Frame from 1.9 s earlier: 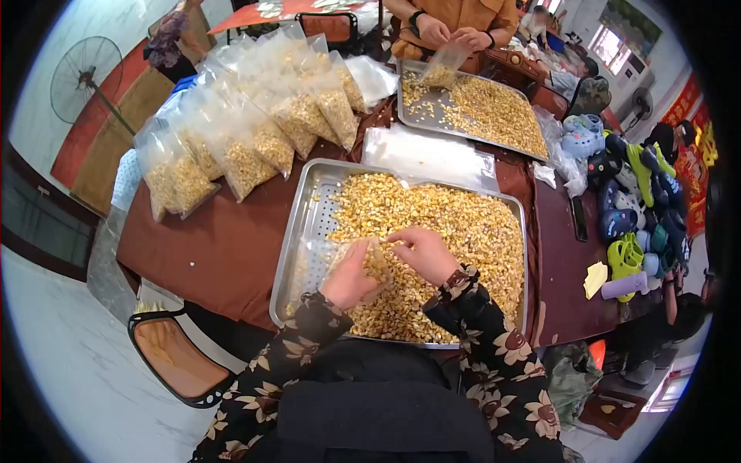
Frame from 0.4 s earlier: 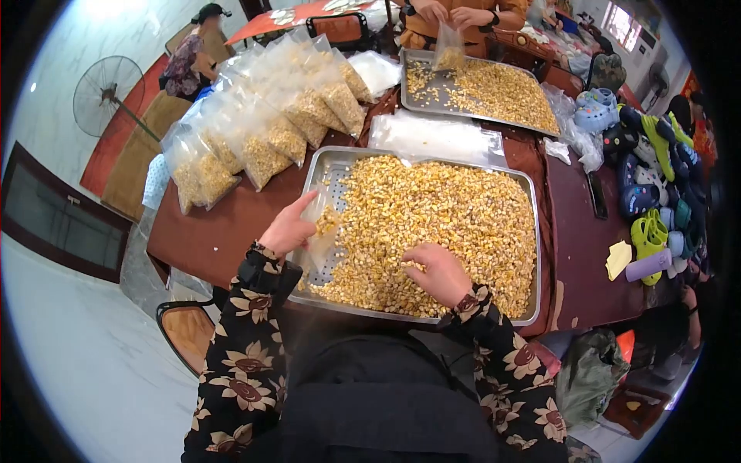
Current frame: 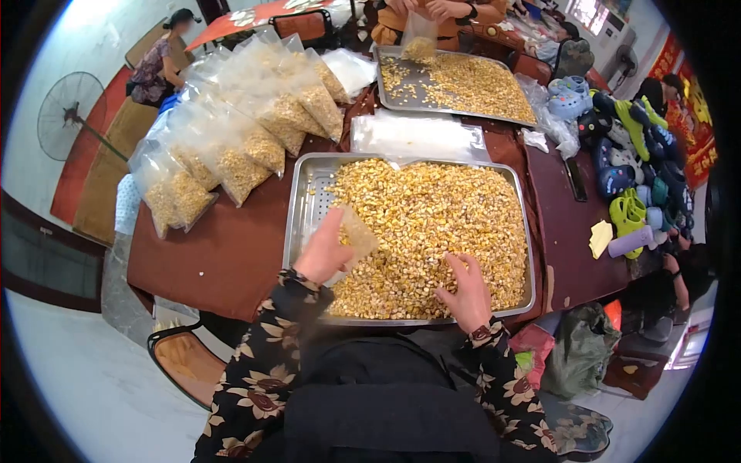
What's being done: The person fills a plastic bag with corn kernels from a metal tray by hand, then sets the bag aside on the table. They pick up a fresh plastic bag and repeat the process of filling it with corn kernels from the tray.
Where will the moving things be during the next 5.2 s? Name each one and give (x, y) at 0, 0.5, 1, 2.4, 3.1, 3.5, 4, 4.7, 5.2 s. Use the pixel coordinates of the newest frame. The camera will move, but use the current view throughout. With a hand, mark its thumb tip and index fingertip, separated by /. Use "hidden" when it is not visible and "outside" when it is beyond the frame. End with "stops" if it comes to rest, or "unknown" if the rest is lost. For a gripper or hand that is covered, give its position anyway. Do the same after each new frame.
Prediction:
left hand: (351, 247)/(341, 208) (377, 261)/(368, 220) (371, 262)/(371, 219) (371, 259)/(373, 217) (368, 261)/(371, 218) (369, 259)/(366, 217) stops
right hand: (439, 293)/(451, 258) (422, 259)/(435, 239) (382, 242)/(384, 235) (436, 277)/(451, 252) (383, 244)/(381, 229) (416, 255)/(432, 221) (427, 243)/(429, 231) (393, 231)/(389, 219) (406, 252)/(409, 231)

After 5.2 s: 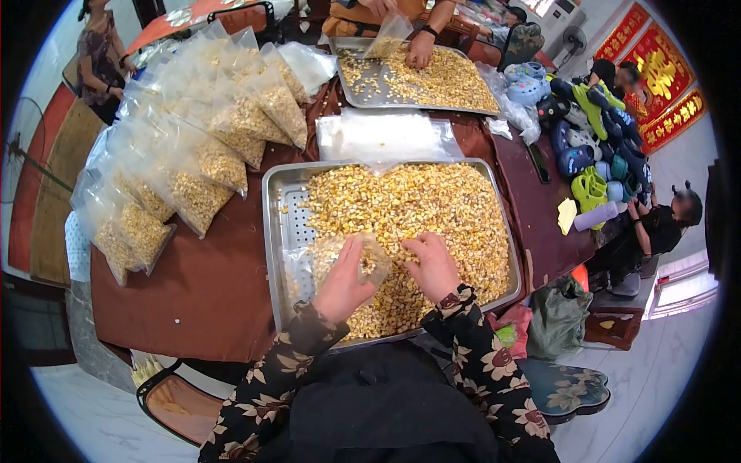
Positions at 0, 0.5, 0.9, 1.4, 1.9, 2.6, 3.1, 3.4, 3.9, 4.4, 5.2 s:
right hand: (407, 267)/(407, 245) (388, 265)/(382, 249) (422, 283)/(430, 242) (430, 257)/(430, 244) (387, 261)/(382, 244) (412, 260)/(414, 246) (377, 265)/(374, 248) (414, 276)/(421, 236) (421, 256)/(424, 246) (382, 260)/(382, 244) (421, 261)/(419, 250)

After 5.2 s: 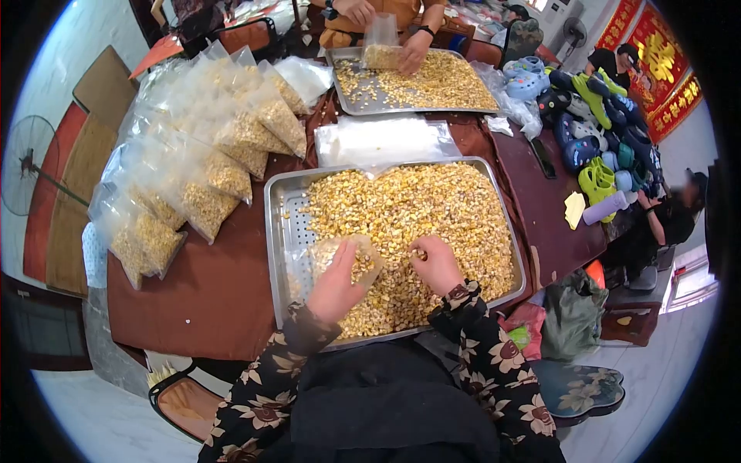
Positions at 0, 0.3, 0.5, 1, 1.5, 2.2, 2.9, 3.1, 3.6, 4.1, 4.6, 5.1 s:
clear plastic bag of corn kernels: (332, 264) (332, 263) (330, 264) (336, 260) (336, 262) (337, 263) (332, 264) (342, 268) (338, 272) (348, 278) (341, 274) (342, 273)
left hand: (362, 281)/(352, 242) (367, 280)/(359, 243) (365, 281)/(358, 238) (350, 282)/(341, 233) (370, 276)/(364, 247) (368, 283)/(359, 244) (360, 279)/(365, 234) (368, 289)/(364, 249) (372, 287)/(364, 250) (380, 285)/(368, 255) (369, 289)/(359, 249) (357, 289)/(348, 245)
right hand: (414, 258)/(412, 247) (374, 269)/(372, 253) (393, 259)/(391, 246) (440, 261)/(452, 241) (423, 250)/(428, 240) (421, 218)/(427, 222) (375, 238)/(360, 253) (431, 231)/(430, 226) (489, 220)/(499, 219) (475, 199)/(472, 207) (394, 216)/(391, 236) (421, 214)/(421, 234)

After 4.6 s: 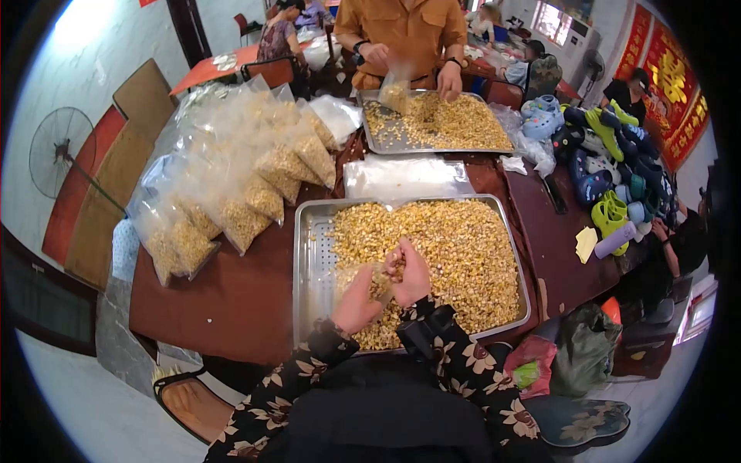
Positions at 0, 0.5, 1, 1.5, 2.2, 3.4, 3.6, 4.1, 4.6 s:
left hand: (378, 301)/(373, 267) (368, 301)/(364, 263) (347, 298)/(340, 258) (372, 302)/(367, 266) (378, 298)/(375, 263) (344, 293)/(337, 256) (358, 292)/(351, 254) (376, 295)/(372, 264) (370, 292)/(364, 259)
right hand: (404, 239)/(400, 256) (427, 240)/(426, 256) (429, 276)/(445, 260) (448, 244)/(445, 253) (404, 247)/(401, 264) (405, 295)/(392, 285) (419, 278)/(411, 272) (377, 270)/(376, 266) (415, 269)/(415, 257)

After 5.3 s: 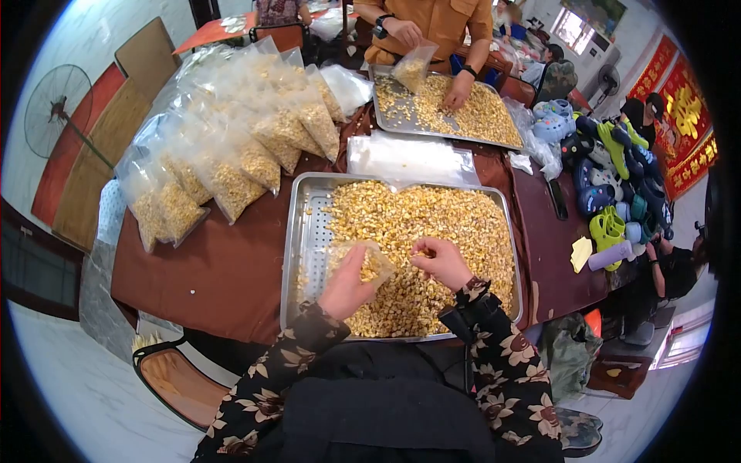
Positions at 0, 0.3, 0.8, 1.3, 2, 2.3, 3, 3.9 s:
left hand: (380, 280)/(369, 249) (365, 280)/(366, 245) (370, 280)/(358, 245) (378, 281)/(367, 247) (368, 282)/(369, 247) (366, 283)/(363, 245) (350, 281)/(348, 243) (368, 285)/(355, 245)
right hand: (413, 260)/(413, 255) (376, 265)/(371, 253) (408, 281)/(401, 254) (411, 261)/(410, 256) (384, 254)/(374, 250) (398, 245)/(389, 239) (424, 290)/(430, 257) (385, 257)/(380, 248)

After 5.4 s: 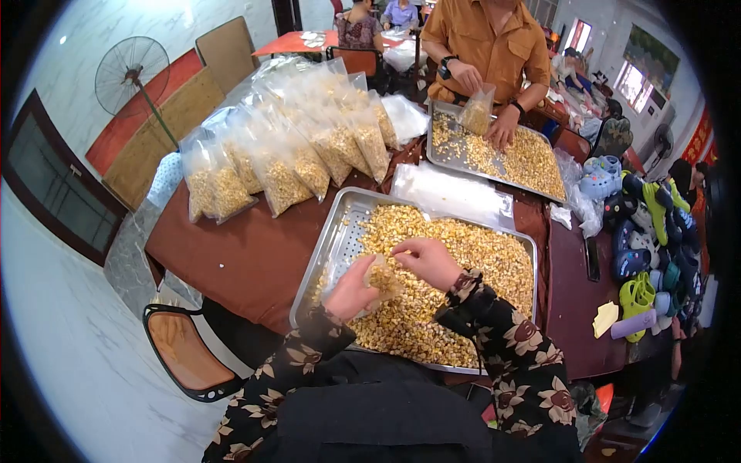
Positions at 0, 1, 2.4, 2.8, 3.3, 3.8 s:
clear plastic bag of corn kernels: (365, 279) (367, 281) (361, 270) (371, 275) (362, 275) (338, 263)
left hand: (373, 290)/(372, 255) (370, 291)/(371, 259) (355, 284)/(362, 248) (368, 286)/(375, 252) (363, 285)/(369, 251) (326, 277)/(336, 236)
right hand: (398, 259)/(394, 252) (401, 265)/(401, 259) (432, 296)/(436, 279) (409, 273)/(413, 263) (386, 270)/(385, 263) (370, 260)/(359, 249)

